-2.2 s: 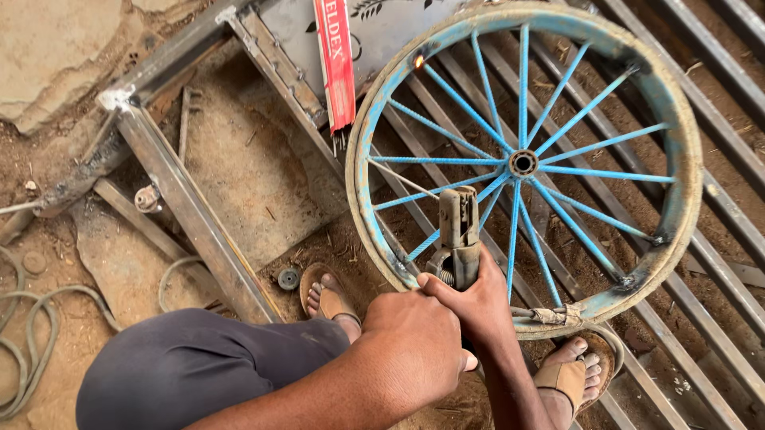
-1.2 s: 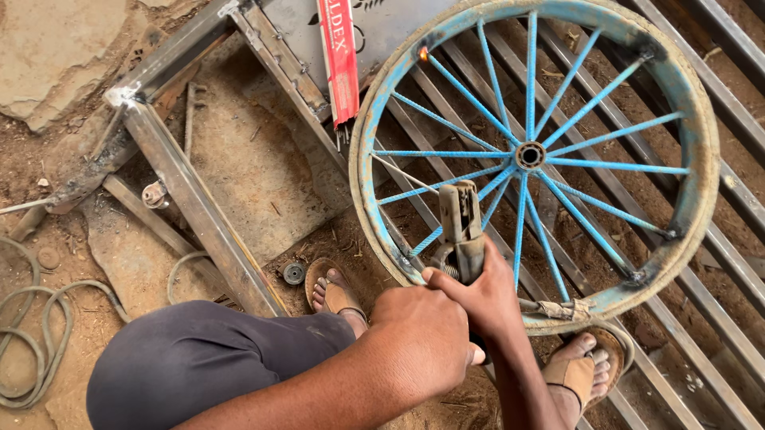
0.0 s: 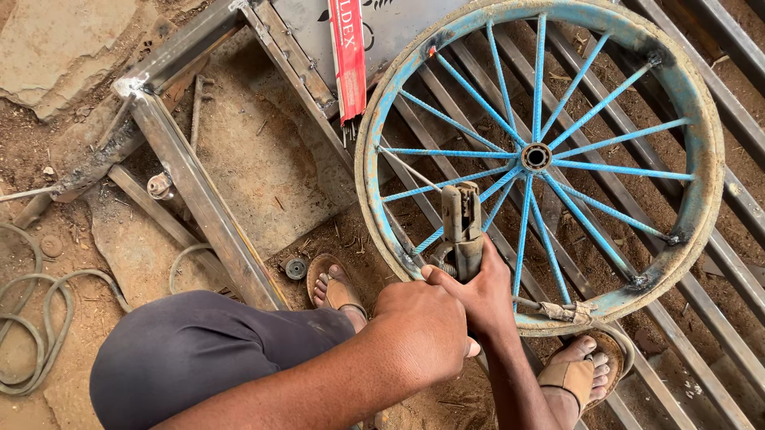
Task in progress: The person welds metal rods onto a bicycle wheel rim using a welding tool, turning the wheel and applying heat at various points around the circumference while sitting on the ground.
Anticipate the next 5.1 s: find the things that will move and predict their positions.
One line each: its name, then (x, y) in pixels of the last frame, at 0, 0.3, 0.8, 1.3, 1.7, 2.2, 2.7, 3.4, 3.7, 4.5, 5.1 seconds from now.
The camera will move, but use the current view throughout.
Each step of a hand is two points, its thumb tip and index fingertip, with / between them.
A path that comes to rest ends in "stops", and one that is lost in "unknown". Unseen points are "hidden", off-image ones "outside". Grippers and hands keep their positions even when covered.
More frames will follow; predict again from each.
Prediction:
welding electrode holder with rod: (464, 235) (465, 236) (463, 234) (461, 238) (459, 238) (456, 236) (455, 232) (450, 249) (448, 245) stops
left hand: (475, 359)/(421, 338) (473, 362)/(420, 341) (475, 361)/(425, 336) (472, 361)/(428, 337) (472, 359)/(428, 327) (466, 356)/(425, 339) (441, 333)/(406, 277) (414, 290)/(413, 272) (414, 287)/(412, 273) stops
right hand: (427, 272)/(453, 247) (426, 272)/(455, 244) (427, 272)/(454, 246) (424, 275)/(455, 242) (424, 278)/(454, 239) (421, 273)/(450, 246) (410, 257)/(441, 235) (409, 259)/(437, 252) (408, 255)/(438, 246) (406, 255)/(435, 244) (405, 254)/(432, 246)

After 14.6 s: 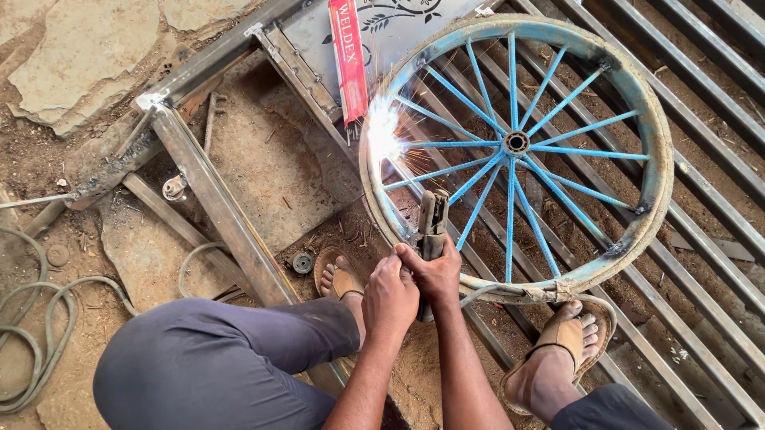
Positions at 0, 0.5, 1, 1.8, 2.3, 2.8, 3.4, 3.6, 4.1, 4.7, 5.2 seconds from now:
blue spoked wheel: (516, 142) (516, 142) (516, 142) (516, 142) (516, 142) (526, 129) (581, 107) (615, 71) (543, 71) (383, 125) (455, 175)
welding electrode holder with rod: (433, 235) (451, 232) (480, 215) hidden hidden outside outside outside outside outside outside
left hand: (405, 265)/(403, 261) (411, 263)/(411, 256) (426, 255)/(422, 232) (463, 330)/(488, 328) (491, 307)/(495, 277) (550, 297)/(545, 251) (614, 263)/(598, 238) (711, 206)/(666, 165) outside (314, 196)/(271, 174) (505, 294)/(497, 282)
right hand: (399, 247)/(421, 238) (413, 241)/(435, 235) (440, 222)/(470, 215) outside outside outside (749, 419)/outside (743, 410)/outside (758, 418)/outside outside outside

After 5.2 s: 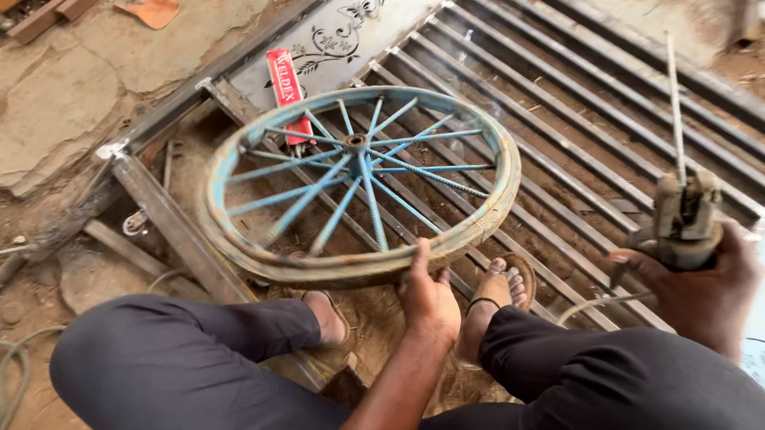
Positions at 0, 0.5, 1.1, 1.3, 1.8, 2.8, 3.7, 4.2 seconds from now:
blue spoked wheel: (357, 161) (383, 195) (377, 197) (379, 194) (385, 202) (370, 199) stops
welding electrode holder with rod: (685, 227) (660, 269) (565, 264) (550, 254) (537, 230) (454, 199) stops
left hand: (416, 247)/(415, 247) (465, 283)/(472, 278) (471, 284)/(487, 289) (476, 283)/(507, 291) (471, 298)/(511, 306) (449, 243)/(450, 228) (462, 243)/(459, 225) (462, 242)/(456, 226)
right hand: (620, 249)/(665, 236) (614, 295)/(657, 260) (543, 295)/(571, 257) (532, 286)/(560, 251) (529, 257)/(544, 225) (456, 218)/(471, 197) (452, 211)/(467, 195) (450, 214)/(468, 202)

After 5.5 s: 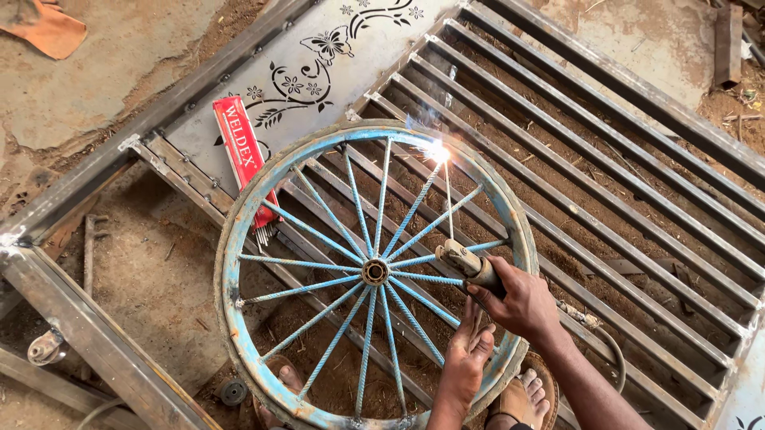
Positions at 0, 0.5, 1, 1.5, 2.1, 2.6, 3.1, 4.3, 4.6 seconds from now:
welding electrode holder with rod: (472, 265) (474, 266) (475, 265) (475, 270) (474, 266) (453, 265) (456, 263) (528, 252) (468, 266)
left hand: (491, 327)/(469, 296) (493, 327)/(473, 296) (495, 329)/(473, 294) (496, 333)/(472, 296) (495, 334)/(471, 296) (523, 329)/(477, 286) (507, 329)/(466, 291) (522, 338)/(482, 289) (519, 339)/(472, 296)
right hand: (471, 288)/(485, 263) (471, 287)/(486, 264) (473, 288)/(487, 261) (475, 292)/(488, 265) (472, 290)/(485, 267) (468, 289)/(475, 260) (458, 288)/(477, 272) (507, 269)/(515, 256) (463, 296)/(482, 268)

